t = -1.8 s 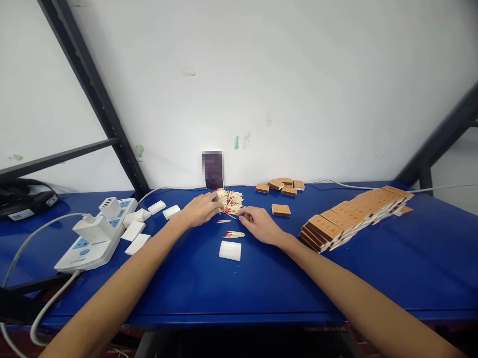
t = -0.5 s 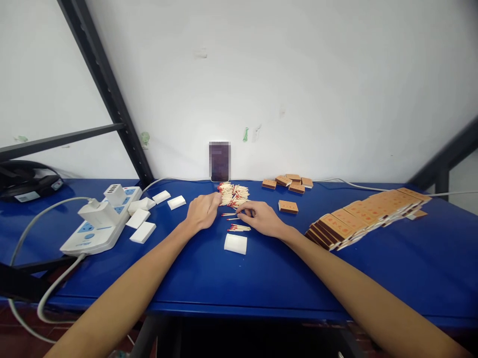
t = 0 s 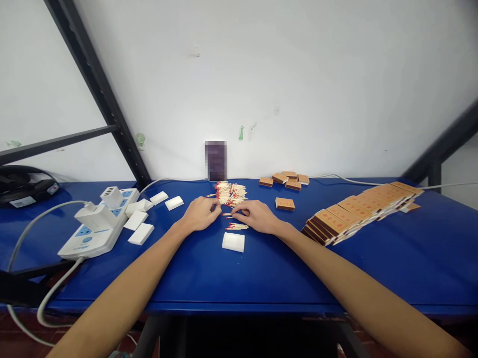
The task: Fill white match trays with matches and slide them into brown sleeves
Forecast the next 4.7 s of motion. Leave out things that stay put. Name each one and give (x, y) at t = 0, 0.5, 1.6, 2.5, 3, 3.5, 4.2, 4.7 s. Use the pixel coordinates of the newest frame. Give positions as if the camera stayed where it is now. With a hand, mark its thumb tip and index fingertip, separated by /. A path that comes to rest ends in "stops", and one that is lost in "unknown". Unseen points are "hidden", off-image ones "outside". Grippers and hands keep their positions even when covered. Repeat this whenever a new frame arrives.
left hand: (219, 207)/(219, 214) (225, 214)/(228, 214) stops
right hand: (234, 215)/(233, 217) (239, 209)/(238, 213) (241, 208)/(239, 211) (240, 208)/(236, 208) (239, 210)/(238, 211) stops

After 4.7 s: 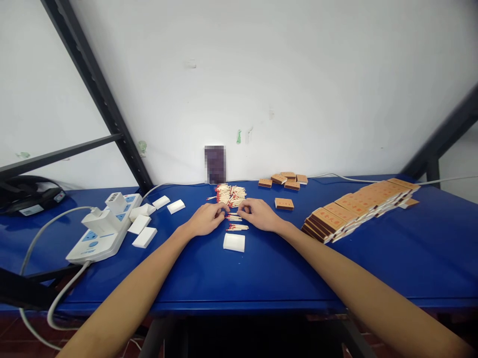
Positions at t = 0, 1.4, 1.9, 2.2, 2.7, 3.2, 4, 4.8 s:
right hand: (240, 211)/(240, 214) (243, 209)/(238, 206) (242, 208)/(237, 206) (242, 210)/(239, 212) (246, 208)/(243, 208) (249, 203)/(249, 206) (241, 207)/(240, 210) (242, 205)/(239, 204)

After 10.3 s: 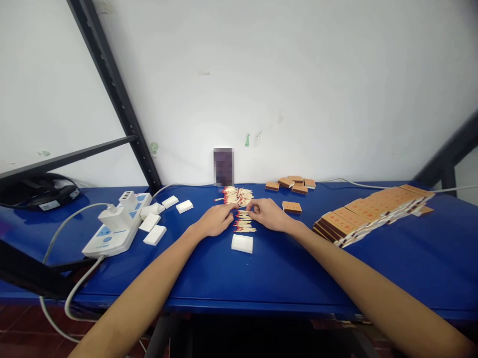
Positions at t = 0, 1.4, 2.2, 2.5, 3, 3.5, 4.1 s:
left hand: (232, 214)/(240, 208) (232, 213)/(239, 207) (230, 210)/(228, 212) (230, 209)/(229, 212) (233, 213)/(237, 215) (232, 212)/(239, 211) (231, 212)/(238, 209)
right hand: (250, 213)/(249, 215) (250, 205)/(250, 206) (248, 208)/(246, 210) (249, 208)/(247, 210) (252, 204)/(248, 207) (252, 207)/(247, 209) (255, 206)/(247, 205)

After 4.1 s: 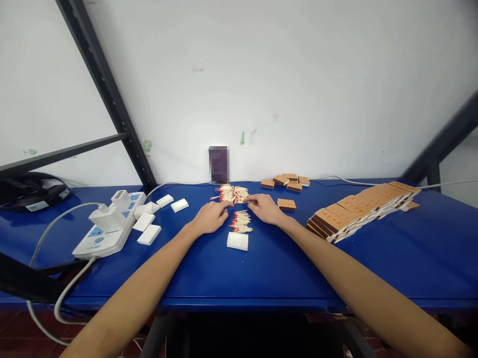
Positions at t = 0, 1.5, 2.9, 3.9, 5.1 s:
right hand: (251, 204)/(242, 203) (243, 208)/(244, 211) (246, 204)/(240, 203) (248, 207)/(246, 209) (237, 202)/(234, 205)

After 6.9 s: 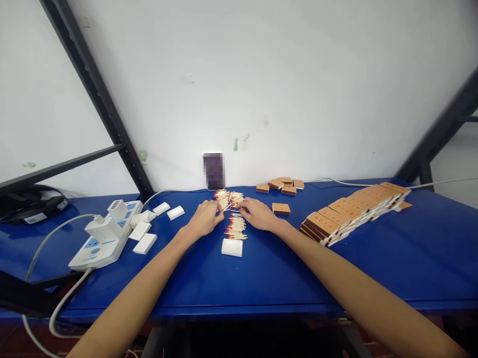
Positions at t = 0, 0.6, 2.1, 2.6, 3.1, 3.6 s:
single red-tipped match: hidden (223, 216) (220, 219) (224, 223) (235, 219) hidden
left hand: (222, 213)/(221, 214) (218, 218)/(217, 220) (216, 220)/(217, 222) (218, 224)/(220, 226) (230, 220)/(229, 223) (238, 250)/(239, 235)
right hand: (241, 209)/(236, 210) (239, 211)/(231, 210) (229, 212)/(230, 214) (241, 214)/(243, 219) (249, 201)/(249, 206) (240, 220)/(233, 212)

